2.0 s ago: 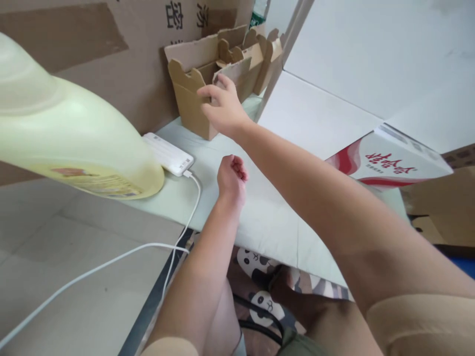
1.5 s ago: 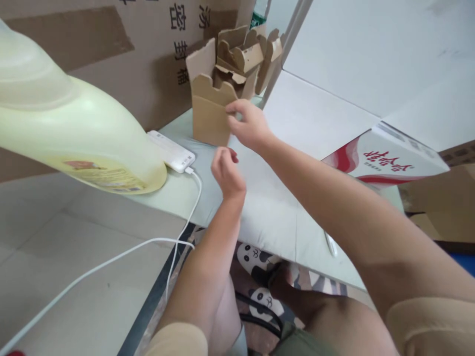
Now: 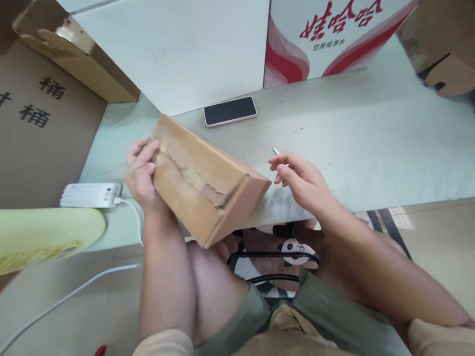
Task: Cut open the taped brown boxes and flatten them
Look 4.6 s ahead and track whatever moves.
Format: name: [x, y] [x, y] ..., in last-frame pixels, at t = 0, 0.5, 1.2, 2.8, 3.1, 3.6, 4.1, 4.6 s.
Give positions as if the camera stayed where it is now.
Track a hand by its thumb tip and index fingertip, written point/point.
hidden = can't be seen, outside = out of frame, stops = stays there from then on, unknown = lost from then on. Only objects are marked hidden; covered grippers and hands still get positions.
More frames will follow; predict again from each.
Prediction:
brown cardboard box: [208, 181] [177, 111] [205, 134] [203, 148] [203, 147] [203, 147] [207, 149] [209, 146]
white utility knife: [277, 153] [277, 153] [277, 153] [285, 143] [279, 145] [270, 152] stops
right hand: [274, 169]/[266, 166] [250, 207]/[234, 161] [269, 194]/[251, 180] [304, 156]/[281, 149] [293, 159]/[273, 150] [282, 168]/[263, 152] [284, 170]/[262, 163] [281, 170]/[261, 166]

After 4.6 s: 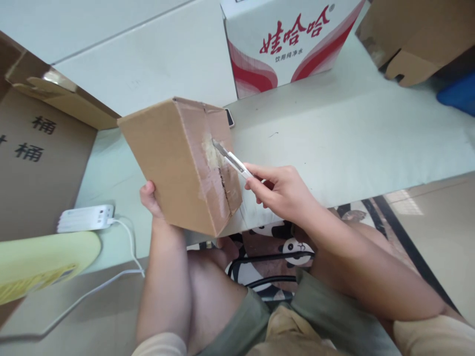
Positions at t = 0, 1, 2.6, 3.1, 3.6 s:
brown cardboard box: [186, 163] [169, 145] [266, 260] [241, 227] [243, 232]
white utility knife: [237, 164] [245, 174] hidden [283, 177] [283, 177]
left hand: [141, 181]/[165, 166] [136, 176]/[153, 159] [268, 258]/[210, 219] [208, 240]/[187, 235] [197, 250]/[205, 233]
right hand: [246, 179]/[231, 176] [248, 183]/[235, 181] [288, 220]/[257, 193] [286, 226]/[270, 209] [274, 243]/[270, 211]

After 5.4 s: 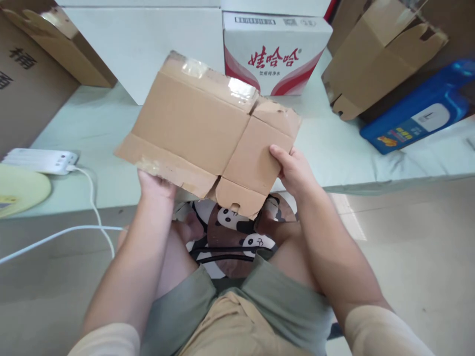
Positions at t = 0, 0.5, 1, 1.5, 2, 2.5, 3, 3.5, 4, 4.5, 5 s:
brown cardboard box: [212, 133] [230, 109] [286, 102] [337, 95] stops
brown cardboard box: [70, 47] [70, 47] [70, 47] [70, 47] [70, 47] [70, 47] [70, 47] [70, 47] [48, 86] [164, 140] [194, 159]
left hand: [121, 133]/[160, 131] [141, 128]/[156, 129] [129, 131]/[144, 141] [127, 128]/[143, 137] [99, 125]/[126, 142] outside [145, 135]/[155, 147] [24, 146]/[56, 161] outside/[27, 182] outside/[3, 169] [66, 129]/[102, 123]
right hand: [267, 146]/[266, 148] [269, 135]/[273, 148] unknown

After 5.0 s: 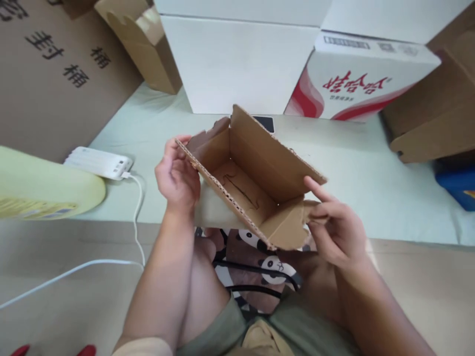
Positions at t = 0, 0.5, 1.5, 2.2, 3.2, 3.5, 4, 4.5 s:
brown cardboard box: [251, 180] [281, 180] [266, 193] [260, 169] [248, 139] [243, 137] [239, 136] [239, 145]
white utility knife: [299, 195] [299, 195] [299, 195] [299, 195] [295, 189] [303, 185] [295, 192] [285, 197]
left hand: [164, 154]/[189, 144] [227, 161]/[226, 174] [250, 191]/[246, 169] [195, 160]/[213, 151] [209, 153]/[227, 155] [205, 154]/[217, 146] [205, 155]/[213, 146] [211, 158]/[219, 147]
right hand: [309, 217]/[304, 214] [321, 209]/[374, 190] [311, 225]/[299, 211] [326, 205]/[319, 178] [297, 202]/[295, 191] [309, 195]/[299, 192] [304, 199]/[293, 210] [296, 204]/[279, 193]

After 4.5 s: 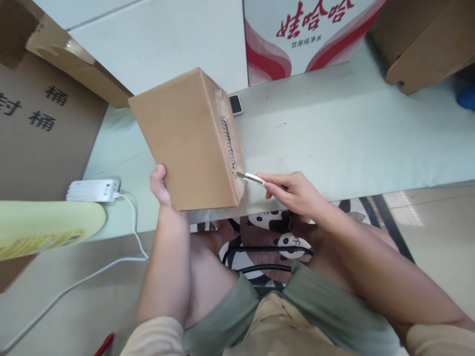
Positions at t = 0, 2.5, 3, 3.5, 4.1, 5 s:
brown cardboard box: [189, 140] [237, 160] [207, 147] [226, 142] [234, 143] [223, 185]
white utility knife: [256, 179] hidden [263, 166] stops
left hand: [159, 163]/[172, 149] [204, 192]/[208, 156] [165, 168]/[164, 160] [186, 164]/[171, 154] [185, 171]/[194, 163] unknown
right hand: [265, 184]/[252, 177] [264, 181]/[265, 147] [263, 182]/[257, 179] [261, 185]/[255, 154] [263, 185]/[265, 167] [294, 154]/[288, 161]

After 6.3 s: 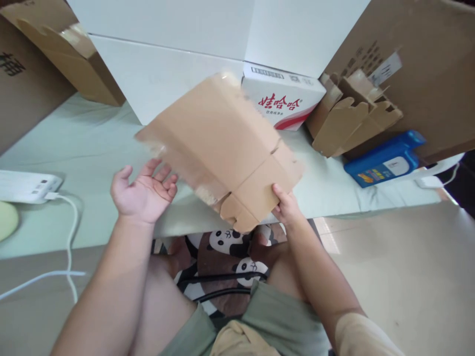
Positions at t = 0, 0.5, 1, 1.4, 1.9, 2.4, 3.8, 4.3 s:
brown cardboard box: [223, 148] [466, 84] [332, 123] stops
brown cardboard box: [74, 57] [74, 57] [74, 57] [74, 57] [74, 57] [61, 104] [199, 197] [199, 165]
left hand: [128, 160]/[156, 161] [130, 166]/[152, 163] [130, 162]/[151, 163] [106, 169]/[120, 169] [64, 178]/[66, 194] [23, 192]/[36, 206] [147, 174]/[160, 168] [143, 171]/[158, 180]
right hand: [272, 184]/[269, 184] [453, 154]/outside [372, 135]/[373, 132] [253, 145]/[253, 138] [54, 132]/[33, 122] [70, 127]/[54, 120] [237, 201]/[229, 188] [231, 211]/[226, 185]

